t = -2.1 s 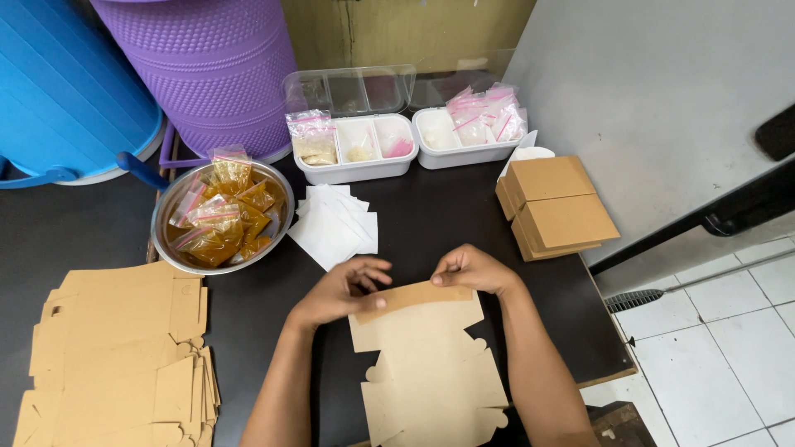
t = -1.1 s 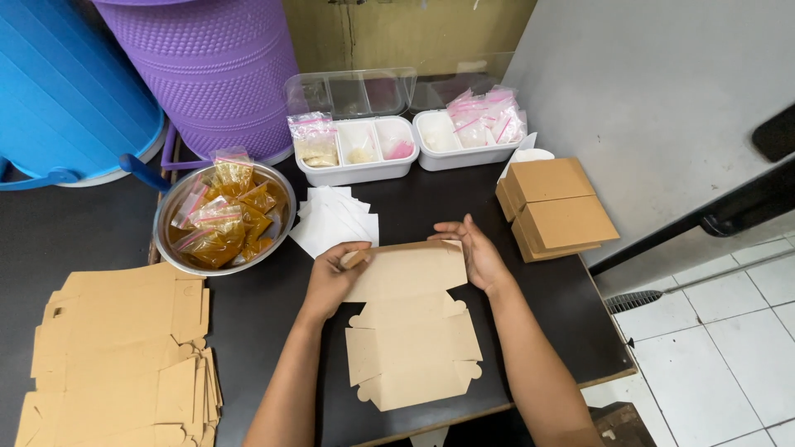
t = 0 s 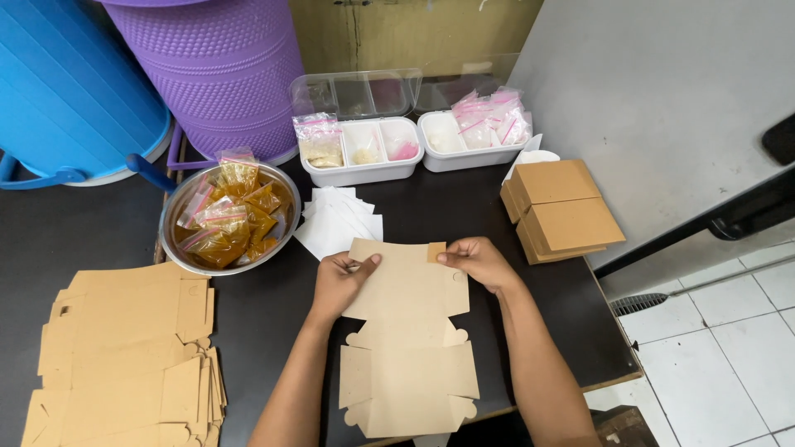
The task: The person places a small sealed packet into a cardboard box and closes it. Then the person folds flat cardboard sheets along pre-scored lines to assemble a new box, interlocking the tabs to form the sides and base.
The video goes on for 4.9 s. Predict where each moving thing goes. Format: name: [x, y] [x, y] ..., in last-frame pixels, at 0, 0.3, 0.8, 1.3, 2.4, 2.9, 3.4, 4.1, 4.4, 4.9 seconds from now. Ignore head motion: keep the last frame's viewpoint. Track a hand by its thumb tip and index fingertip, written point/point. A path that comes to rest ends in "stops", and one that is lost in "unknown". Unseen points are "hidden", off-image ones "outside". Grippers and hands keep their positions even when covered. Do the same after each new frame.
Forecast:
brown cardboard box blank: [406, 333] [407, 323] [416, 310] [414, 307] [394, 297] [400, 274] [398, 274] [395, 264] [393, 262] [387, 255]
left hand: [370, 262]/[368, 269] [369, 256]/[364, 259] [382, 251]/[378, 251] [377, 247]/[374, 251] [353, 236]/[353, 244] [377, 246]/[371, 246] [378, 242]/[372, 245] [369, 236]/[365, 241] [367, 234]/[361, 239] [356, 228]/[351, 234]
right hand: [440, 259]/[442, 258] [437, 250]/[439, 254] [468, 218]/[443, 231] [439, 242]/[443, 248] [429, 264]/[434, 269] [446, 241]/[441, 249] [432, 265]/[436, 263] [430, 269]/[434, 261] [428, 266]/[431, 255] [448, 247]/[432, 249]

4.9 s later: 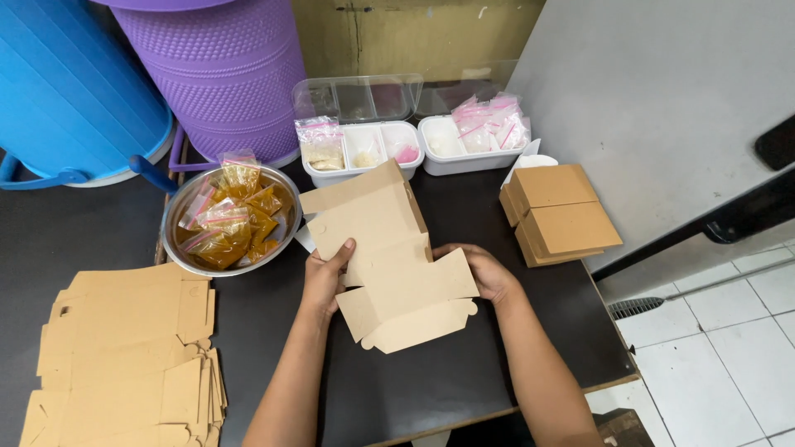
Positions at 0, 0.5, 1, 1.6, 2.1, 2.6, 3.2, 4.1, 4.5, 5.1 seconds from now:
brown cardboard box blank: [386, 257] [382, 257] [378, 255] [365, 243] [363, 242] [377, 265] [415, 332] [374, 206] [373, 208] [371, 213]
left hand: [357, 230]/[352, 236] [359, 232]/[352, 238] [352, 231]/[348, 237] [330, 225]/[328, 233] [331, 224]/[326, 232] [353, 236]/[349, 240] [360, 274]/[380, 295] [384, 262]/[375, 256] [385, 263]/[378, 258] [380, 256]/[370, 244]
right hand: [447, 250]/[431, 252] [423, 267]/[426, 272] [434, 291]/[441, 294] [442, 274]/[435, 283] [434, 275]/[431, 280] [463, 245]/[437, 255] [455, 274]/[448, 269] [431, 272]/[424, 246] [450, 247]/[430, 244] [402, 271]/[406, 283]

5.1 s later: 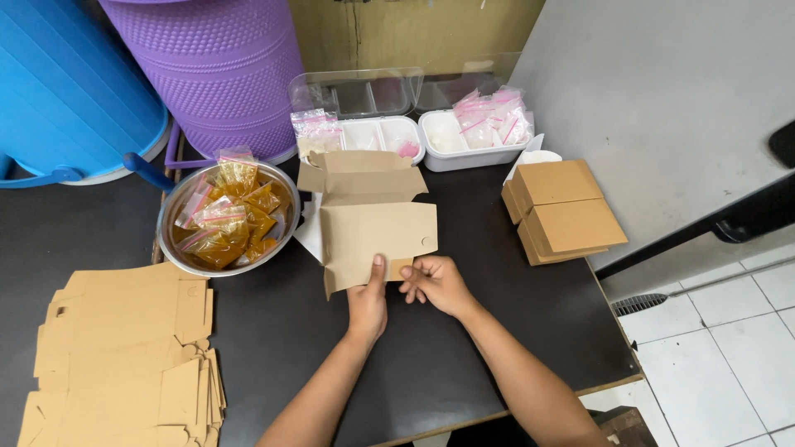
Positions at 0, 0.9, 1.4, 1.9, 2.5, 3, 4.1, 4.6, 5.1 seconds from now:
brown cardboard box blank: [370, 211] [392, 222] [422, 256] [389, 252] [382, 249] [387, 254] [394, 272] [400, 283] [402, 296]
left hand: [380, 255]/[369, 242] [386, 256]/[380, 239] [397, 308]/[414, 270] [375, 246]/[376, 243] [368, 242]/[368, 241] [372, 245]/[371, 242] [370, 247]/[354, 226] [373, 251]/[360, 224] [375, 254]/[367, 236]
right hand: [401, 270]/[406, 282] [452, 236]/[437, 235] [459, 232]/[459, 240] [422, 265]/[428, 268] [425, 296]/[433, 291] [435, 270]/[427, 261] [422, 276]/[425, 267] [450, 248]/[442, 240] [434, 254]/[438, 258]

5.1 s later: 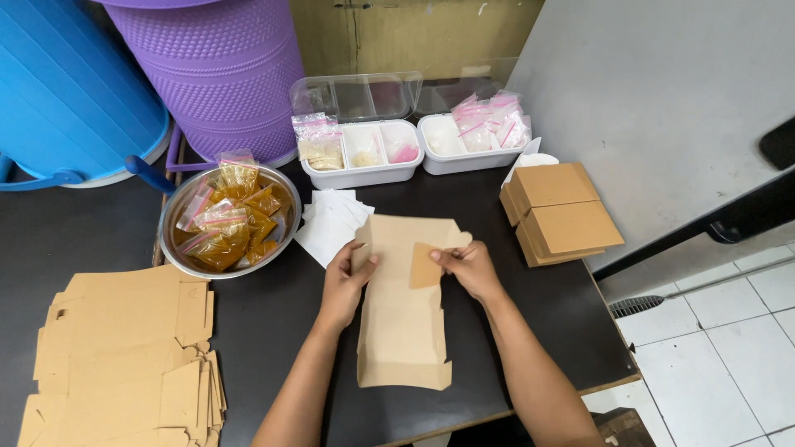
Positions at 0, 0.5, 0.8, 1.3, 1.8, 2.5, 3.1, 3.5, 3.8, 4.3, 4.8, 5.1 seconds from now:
brown cardboard box blank: [402, 298] [392, 300] [392, 300] [395, 312] [403, 315] [402, 312] [394, 294] [395, 288] [396, 287] [417, 288] [417, 294] [403, 297]
left hand: [375, 256]/[368, 239] [366, 253]/[369, 245] [364, 254]/[367, 246] [374, 254]/[371, 247] [386, 261]/[383, 249] [382, 258]/[380, 246] [360, 248]/[358, 238] [353, 245]/[354, 234] [352, 242]/[355, 232] [395, 272]/[377, 250] [420, 287]/[413, 269] [418, 292]/[423, 269]
right hand: [434, 256]/[438, 260] [418, 279]/[430, 285] [418, 280]/[430, 285] [446, 263]/[443, 248] [435, 246]/[446, 253] [439, 243]/[443, 251] [455, 245]/[433, 219] [414, 273]/[427, 226] [412, 274]/[432, 228] [430, 257]/[455, 220] [432, 252]/[466, 219] [419, 275]/[444, 233]

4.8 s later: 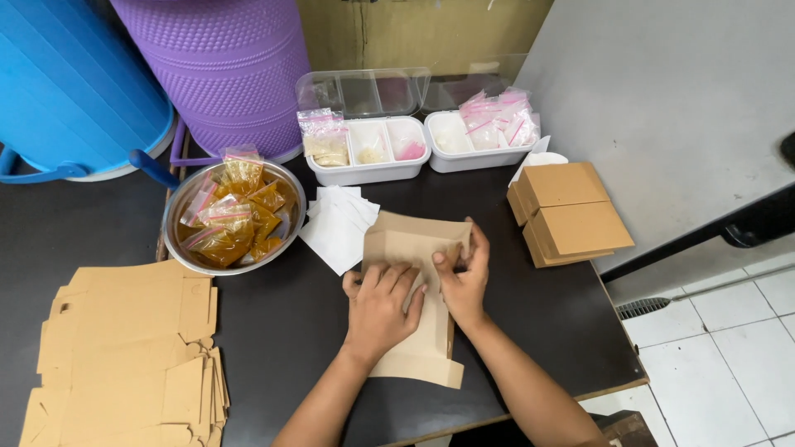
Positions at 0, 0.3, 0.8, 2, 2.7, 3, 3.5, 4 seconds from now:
brown cardboard box blank: [422, 296] [409, 299] [403, 305] [386, 251] stops
left hand: [426, 289]/[419, 270] [424, 294]/[429, 270] [413, 294]/[411, 280] [411, 293]/[416, 282] [411, 276]/[413, 260] [407, 276]/[411, 260] [404, 273]/[406, 258] [402, 273]/[401, 258]
right hand: [438, 252]/[473, 220] [425, 276]/[450, 234] [412, 283]/[424, 248] [415, 285]/[439, 261] [419, 271]/[431, 270] [422, 267]/[434, 270] [420, 268]/[435, 273] [429, 261]/[433, 264]

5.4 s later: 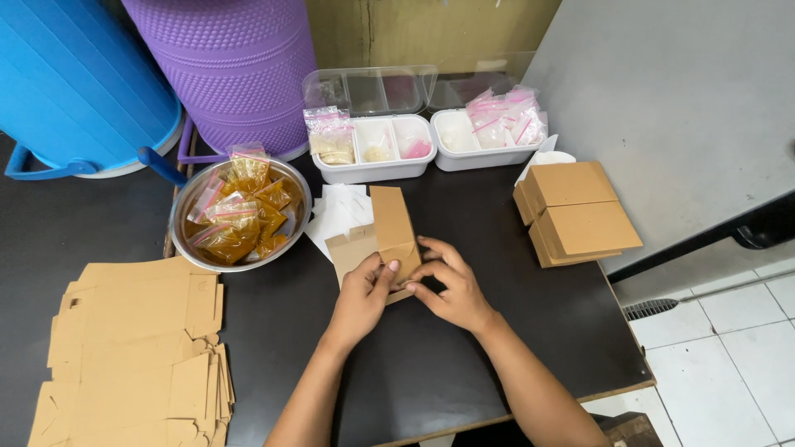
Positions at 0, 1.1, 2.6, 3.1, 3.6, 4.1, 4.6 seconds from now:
brown cardboard box blank: [379, 243] [383, 246] [373, 265] [381, 280] [402, 240] [388, 244] [376, 242]
left hand: [399, 260]/[406, 267] [410, 266]/[407, 271] [426, 294]/[415, 307] [387, 259]/[397, 252] [429, 304]/[444, 285] [412, 269]/[421, 261] [411, 270]/[419, 254]
right hand: [409, 283]/[414, 277] [428, 259]/[433, 262] [421, 290]/[412, 274] [421, 301]/[414, 290] [429, 309]/[452, 219] [412, 277]/[434, 245] [422, 269]/[429, 264]

